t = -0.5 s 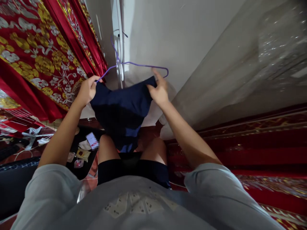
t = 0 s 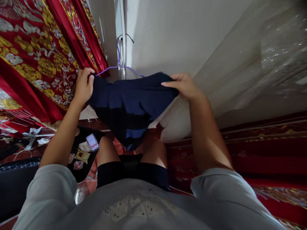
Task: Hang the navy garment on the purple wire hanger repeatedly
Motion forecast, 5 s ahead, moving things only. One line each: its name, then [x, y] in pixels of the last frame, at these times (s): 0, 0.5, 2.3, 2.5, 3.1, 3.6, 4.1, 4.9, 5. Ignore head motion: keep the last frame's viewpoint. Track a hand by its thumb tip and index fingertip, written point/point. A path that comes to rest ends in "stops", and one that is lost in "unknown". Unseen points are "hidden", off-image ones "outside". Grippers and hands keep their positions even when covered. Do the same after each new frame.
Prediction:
navy garment: [130, 105] [132, 104] [119, 108] [123, 105] [126, 103] [124, 102] [127, 108] [121, 104] [124, 104]
left hand: [96, 74]/[97, 77] [103, 78]/[103, 77] [114, 122]/[111, 120] [113, 125]/[101, 122] [130, 127]/[132, 127] [128, 125]/[130, 124] [122, 79]/[119, 81] [88, 94]/[90, 96] [97, 108]/[98, 109]
right hand: [159, 78]/[160, 82] [192, 64]/[164, 76] [132, 120]/[131, 126] [133, 122]/[132, 129] [130, 125]/[132, 129] [133, 76]/[132, 84] [126, 81]/[131, 90] [124, 108]/[125, 113] [125, 108]/[126, 113]

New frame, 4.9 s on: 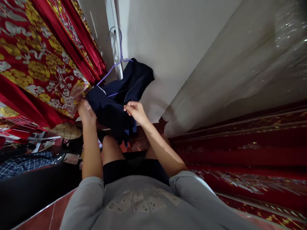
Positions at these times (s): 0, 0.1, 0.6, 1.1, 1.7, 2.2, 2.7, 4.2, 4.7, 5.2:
navy garment: [120, 102] [124, 102] [133, 102] [129, 129] [126, 122] [130, 115] [131, 115] [133, 110] [136, 99] [151, 85]
purple wire hanger: [120, 72] [120, 72] [120, 72] [120, 72] [120, 72] [142, 70] [144, 68] [122, 72] [120, 63] [144, 29]
left hand: [86, 96]/[88, 97] [96, 108]/[98, 109] [111, 116]/[115, 118] [126, 105]/[128, 106] [108, 130]/[104, 130] [107, 105]/[106, 102] [106, 100]/[105, 99] [105, 78]/[105, 76] [104, 78]/[102, 82] [104, 69]/[103, 65]
right hand: [124, 106]/[126, 111] [125, 106]/[126, 112] [135, 106]/[137, 110] [127, 121]/[126, 115] [127, 92]/[128, 94] [146, 88]/[149, 90] [143, 89]/[150, 92] unknown

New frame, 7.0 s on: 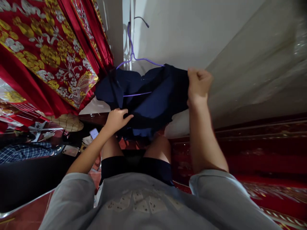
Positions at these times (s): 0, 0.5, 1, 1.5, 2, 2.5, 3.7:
navy garment: [144, 102] [133, 95] [131, 95] [135, 101] [128, 92] [139, 105] [131, 115]
purple wire hanger: [133, 65] [133, 65] [133, 65] [133, 65] [133, 65] [133, 65] [145, 71]
left hand: [131, 115]/[127, 116] [133, 118]/[121, 107] [134, 117]/[134, 115] [132, 90]/[133, 81] [99, 60]/[102, 68] unknown
right hand: [191, 69]/[191, 74] [133, 115]/[135, 118] [139, 88]/[142, 97] [136, 64]/[141, 76] [130, 94]/[136, 98] [140, 110]/[142, 113] [146, 92]/[152, 96]

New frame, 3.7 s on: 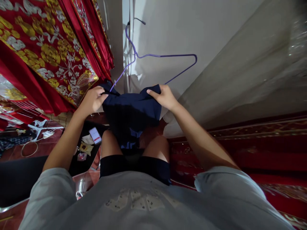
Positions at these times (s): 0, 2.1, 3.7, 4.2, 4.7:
navy garment: [130, 114] [137, 101] [131, 103] [128, 100] [125, 101]
purple wire hanger: [144, 70] [130, 61] [132, 57] stops
left hand: [108, 95]/[106, 98] [109, 78]/[109, 78] [112, 111]/[112, 109] unknown
right hand: [145, 91]/[151, 95] [185, 68]/[160, 73] [145, 88]/[162, 56] [131, 116]/[133, 122] [135, 114]/[137, 119]

